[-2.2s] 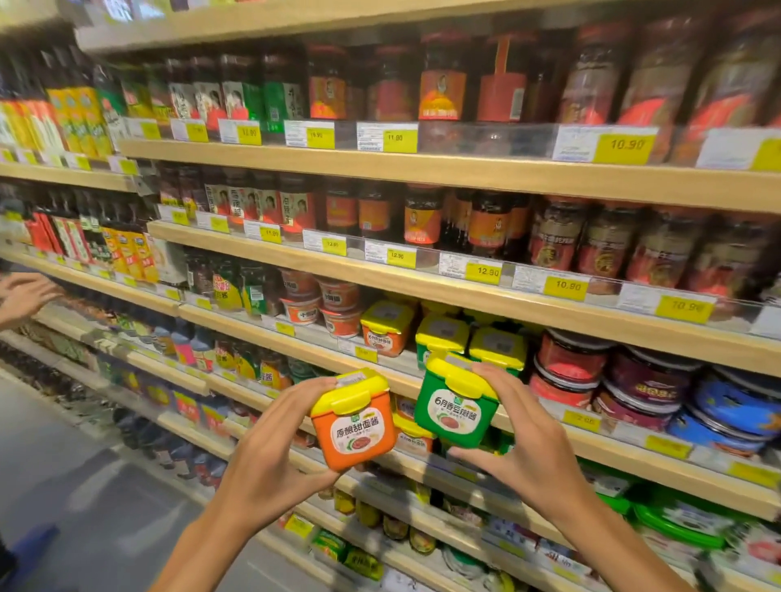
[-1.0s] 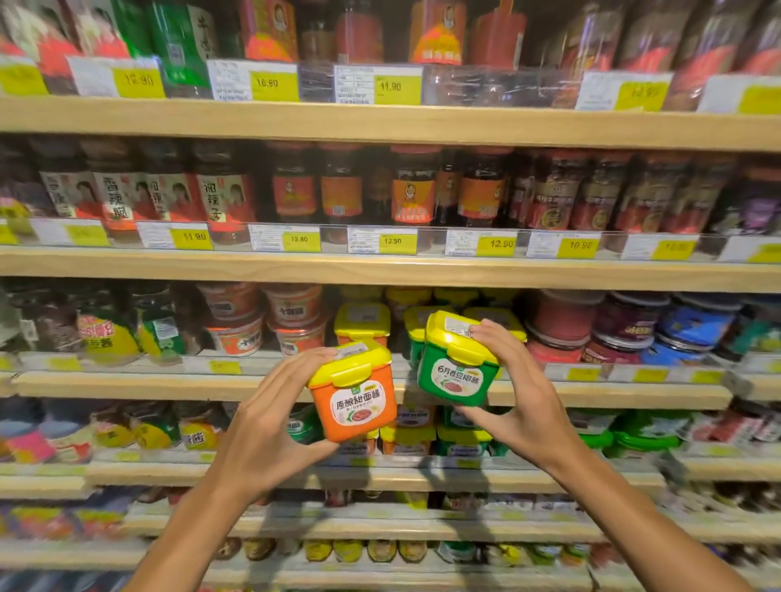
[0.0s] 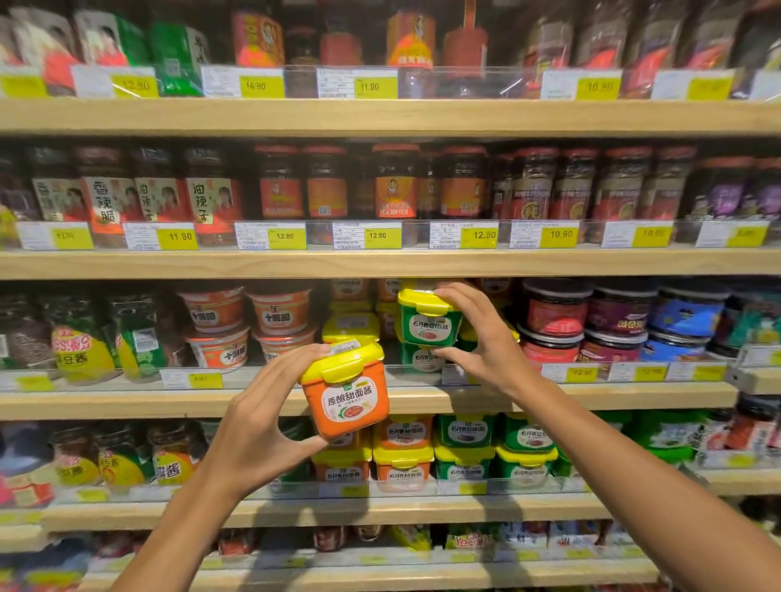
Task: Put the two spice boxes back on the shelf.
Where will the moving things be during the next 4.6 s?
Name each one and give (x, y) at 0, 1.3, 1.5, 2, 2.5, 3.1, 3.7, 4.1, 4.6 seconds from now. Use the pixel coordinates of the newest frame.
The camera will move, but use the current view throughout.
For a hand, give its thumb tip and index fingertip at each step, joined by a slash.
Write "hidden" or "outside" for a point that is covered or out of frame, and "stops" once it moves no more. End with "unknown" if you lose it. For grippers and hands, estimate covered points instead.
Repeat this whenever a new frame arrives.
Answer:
orange sauce tub with yellow lid: (345, 389) (364, 409) (376, 405) (365, 361) (345, 332) (354, 305) stops
left hand: (337, 438)/(326, 349) (353, 455)/(346, 370) (366, 447)/(354, 366) (350, 400)/(320, 324) (331, 369)/(327, 325) (324, 345)/(326, 298) (342, 358)/(328, 316) (340, 367)/(322, 323) (326, 363)/(326, 317)
right hand: (435, 350)/(440, 291) (428, 371)/(452, 318) (381, 450)/(408, 362) (366, 393)/(392, 343) (339, 355)/(375, 314) (356, 333)/(367, 310) (337, 356)/(371, 318) (336, 361)/(361, 321) (370, 359)/(383, 310)

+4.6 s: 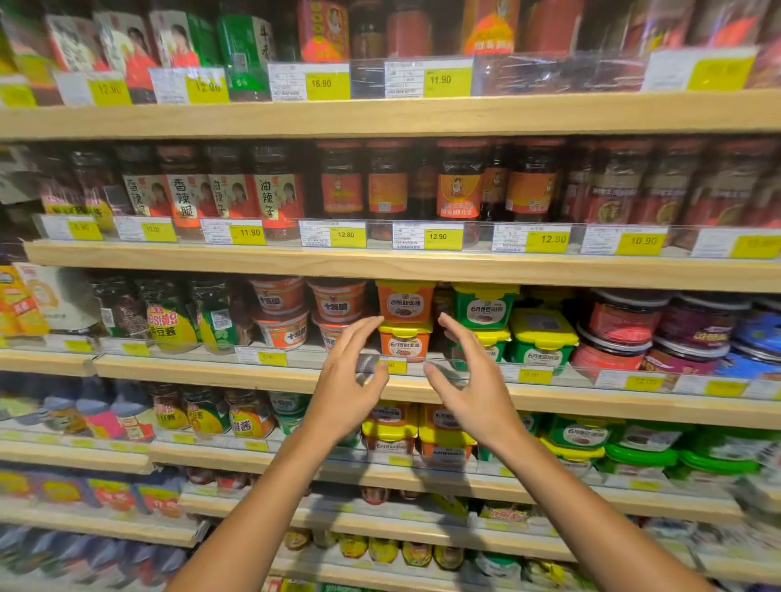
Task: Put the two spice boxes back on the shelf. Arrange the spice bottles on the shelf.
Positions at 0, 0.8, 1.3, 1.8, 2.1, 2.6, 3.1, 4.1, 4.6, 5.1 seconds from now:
small dark jar with red label: (342, 183) (342, 183) (342, 183) (342, 183) (342, 183) (342, 183) (336, 177) (326, 160) (326, 160) hidden
small dark jar with orange barcode label: (388, 183) (388, 183) (388, 183) (388, 183) (388, 183) (388, 183) (384, 185) (405, 196) stops
left hand: (383, 362)/(384, 319) (403, 250)/(408, 206) (475, 237)/(478, 199) (480, 230)/(476, 197) (487, 227)/(476, 199) (440, 222)/(440, 194) (353, 214)/(351, 185) (341, 216)/(339, 189) (314, 75)/(323, 58) outside
right hand: (425, 364)/(440, 315) (481, 256)/(477, 216) (533, 225)/(539, 203) (508, 217)/(518, 208) (501, 217)/(515, 210) (505, 225)/(522, 190) (376, 221)/(377, 192) (377, 217)/(393, 188) (438, 73)/(435, 49) (557, 12)/(580, 2)

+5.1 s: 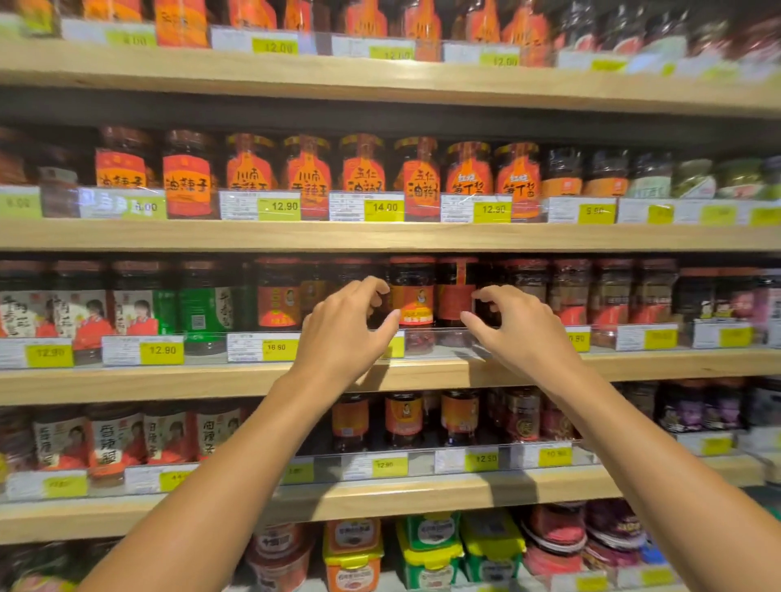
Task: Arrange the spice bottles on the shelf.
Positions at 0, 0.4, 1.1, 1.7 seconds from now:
left hand: (399, 311)/(389, 294) (422, 314)/(396, 324) (424, 334)/(419, 326) (318, 351)/(317, 327)
right hand: (461, 313)/(474, 297) (453, 310)/(484, 315) (455, 343)/(464, 324) (376, 365)/(378, 329)

